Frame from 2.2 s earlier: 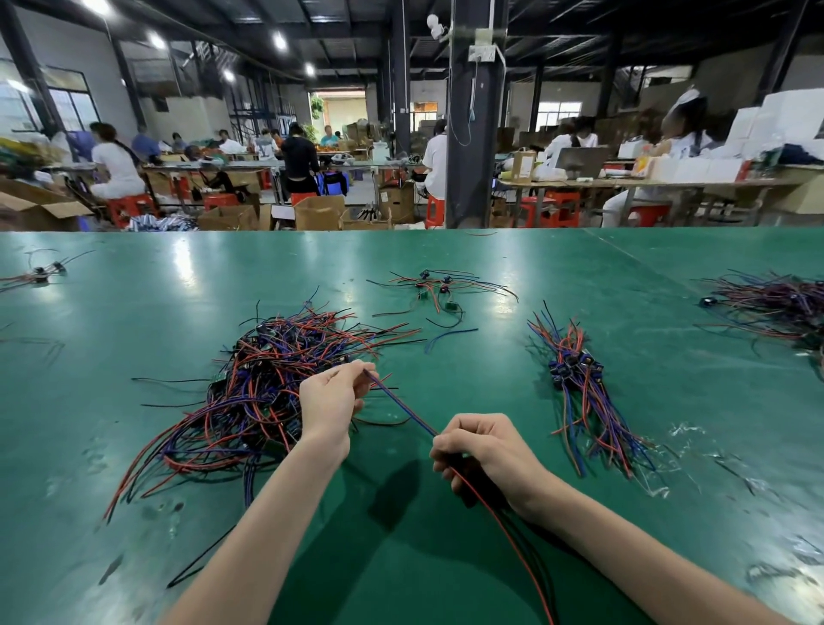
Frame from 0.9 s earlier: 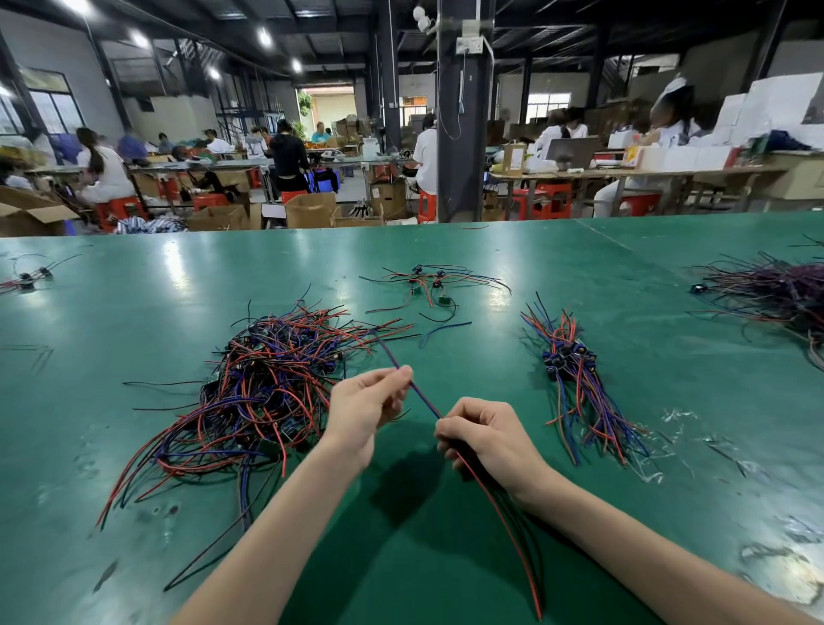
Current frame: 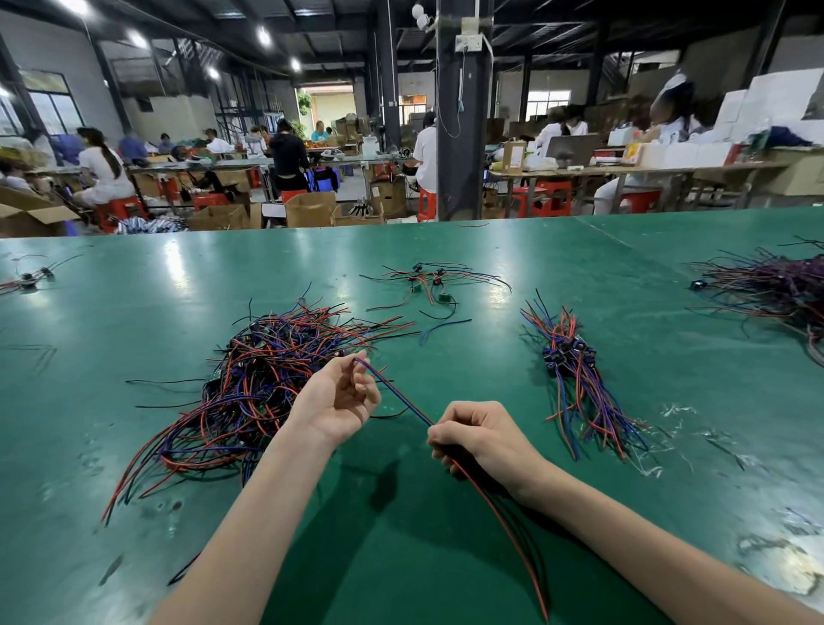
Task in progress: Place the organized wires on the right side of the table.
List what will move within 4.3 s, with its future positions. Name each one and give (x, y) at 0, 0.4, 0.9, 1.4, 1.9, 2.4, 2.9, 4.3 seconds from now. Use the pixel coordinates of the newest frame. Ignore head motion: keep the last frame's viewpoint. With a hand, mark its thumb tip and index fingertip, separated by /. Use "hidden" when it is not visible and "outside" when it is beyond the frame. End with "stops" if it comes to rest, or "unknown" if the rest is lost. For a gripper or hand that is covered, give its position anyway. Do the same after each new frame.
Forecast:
red, black and blue wire harness with small black module: (449, 452) (448, 453) (448, 454) (473, 408) (476, 397) (471, 396) (472, 389) (471, 378)
left hand: (360, 356)/(365, 359) (354, 357)/(368, 356) (352, 356)/(368, 360) (408, 358)/(412, 370) (482, 410)/(486, 418) (473, 409)/(486, 414) (472, 406)/(484, 420) (481, 409)/(493, 415)
right hand: (427, 436)/(438, 446) (428, 434)/(439, 446) (427, 436)/(438, 446) (454, 386)/(457, 399) (461, 373)/(461, 387) (456, 390)/(451, 394) (459, 401)/(448, 384) (457, 391)/(466, 402)

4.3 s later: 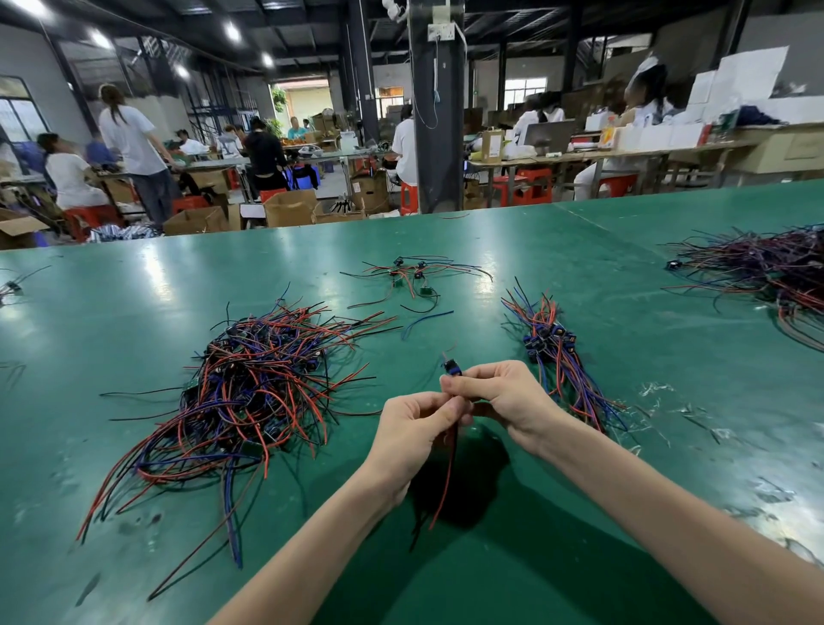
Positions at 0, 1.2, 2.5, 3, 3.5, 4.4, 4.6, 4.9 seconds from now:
red, black and blue wire harness with small black module: (452, 370) (486, 346) (489, 341) (481, 338) (451, 362) (499, 336) (494, 334) (497, 324)
left hand: (463, 400)/(475, 406) (496, 409)/(498, 443) (493, 399)/(481, 445) (486, 414)/(500, 419) (458, 387)/(468, 400) (512, 439)/(519, 455) (509, 449)/(517, 463) (519, 440)/(531, 455)
right hand: (438, 384)/(448, 395) (472, 353)/(478, 366) (475, 349)/(479, 358) (465, 347)/(473, 356) (438, 375)/(449, 386) (484, 342)/(494, 355) (478, 341)/(491, 354) (482, 331)/(493, 343)

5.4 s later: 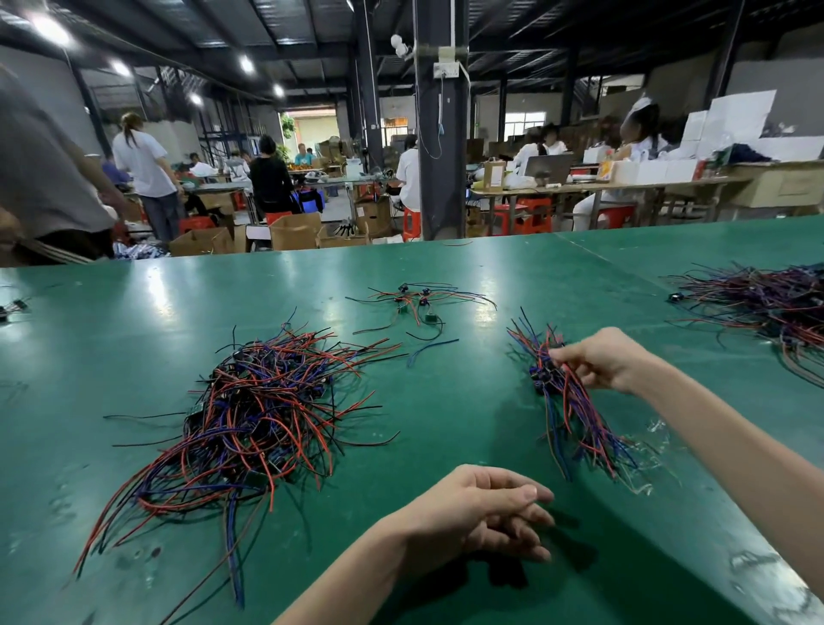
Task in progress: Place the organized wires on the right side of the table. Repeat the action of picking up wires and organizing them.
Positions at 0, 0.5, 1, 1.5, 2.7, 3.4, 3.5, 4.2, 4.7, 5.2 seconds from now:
red, black and blue wire harness with small black module: hidden hidden hidden hidden hidden (258, 252) (293, 247) (467, 410) (465, 427) (457, 429)
left hand: (537, 494)/(552, 501) (537, 496)/(552, 501) (403, 388)/(419, 385) (257, 383)/(248, 370) (267, 365)/(267, 359) (266, 263)/(254, 255) (298, 257)/(283, 249) (482, 439)/(487, 419) (460, 401)/(464, 399) (450, 396)/(448, 396)
right hand: (549, 363)/(561, 368) (548, 369)/(586, 359) (460, 447)/(458, 426) (437, 421)/(441, 412) (440, 423)/(435, 413) (447, 417)/(444, 415) (454, 410)/(453, 413) (460, 388)/(450, 403) (453, 402)/(441, 417) (445, 418)/(428, 420)

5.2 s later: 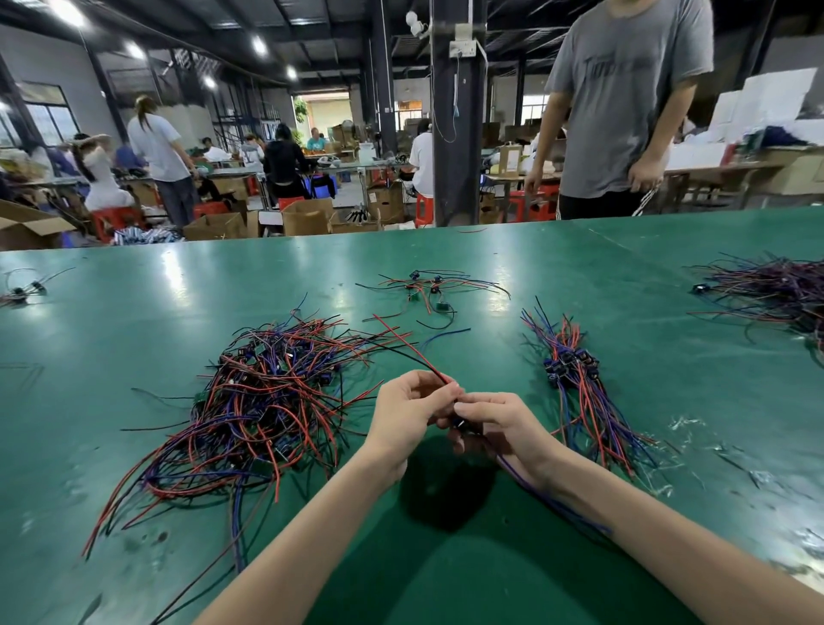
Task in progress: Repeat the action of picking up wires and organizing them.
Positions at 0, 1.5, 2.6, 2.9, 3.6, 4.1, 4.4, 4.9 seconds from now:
red, black and blue wire harness with small black module: (465, 423) (475, 429) (475, 437) (471, 440) (473, 438) (472, 441) stops
left hand: (457, 389)/(455, 389) (444, 391)/(443, 401) (416, 359)/(422, 375) (387, 350)/(390, 366) (382, 357)/(393, 362) (372, 359)/(386, 365) (372, 347)/(377, 373) (373, 351)/(374, 378)
right hand: (452, 411)/(435, 413) (453, 409)/(452, 423) (447, 412)/(459, 439) (444, 415)/(457, 444) (445, 413)/(457, 442) (445, 418)/(456, 445) stops

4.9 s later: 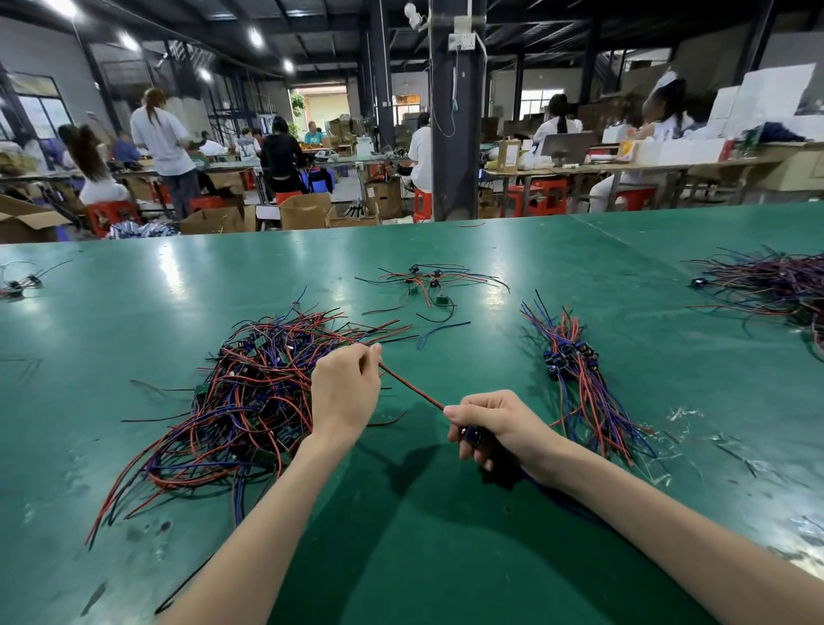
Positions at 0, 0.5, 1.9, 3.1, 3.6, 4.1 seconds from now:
red, black and blue wire harness with small black module: (470, 434) (468, 433) (465, 434) (467, 434) (474, 429) (480, 404)
left hand: (374, 342)/(375, 369) (373, 342)/(386, 353) (378, 344)/(381, 354) (371, 359)/(368, 341) (374, 355)/(367, 331) (403, 331)/(410, 347)
right hand: (442, 411)/(454, 438) (440, 408)/(453, 436) (439, 409)/(451, 436) (440, 411)/(453, 439) (447, 405)/(453, 436) (460, 372)/(454, 399)

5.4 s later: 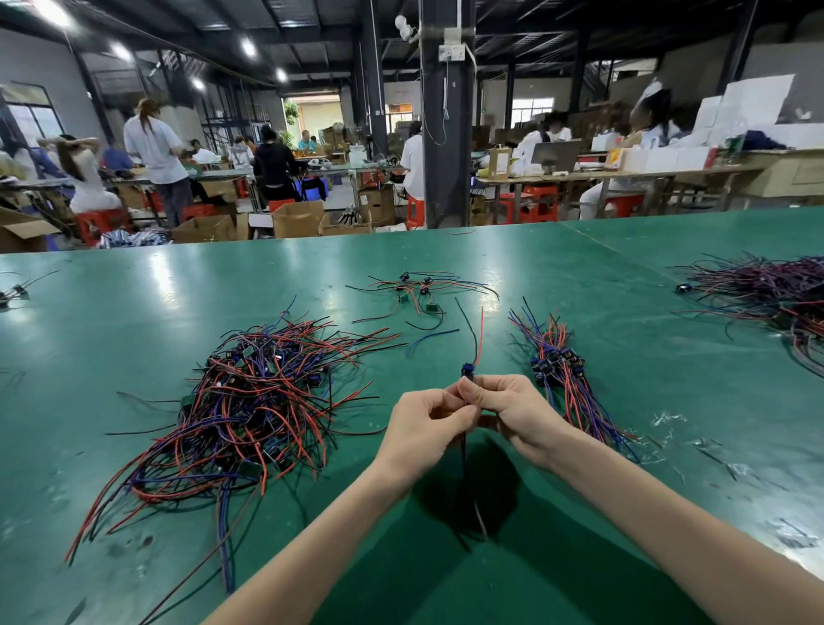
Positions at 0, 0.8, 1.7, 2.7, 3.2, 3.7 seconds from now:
red, black and blue wire harness with small black module: (467, 374) (469, 368) (501, 358) (505, 351) stops
left hand: (475, 410)/(478, 417) (475, 409)/(472, 421) (508, 434)/(509, 442) (494, 456)/(470, 460) (489, 452)/(465, 458) (487, 450)/(464, 457)
right hand: (458, 384)/(447, 399) (450, 380)/(456, 397) (482, 363)/(485, 381) (486, 353)/(491, 378) stops

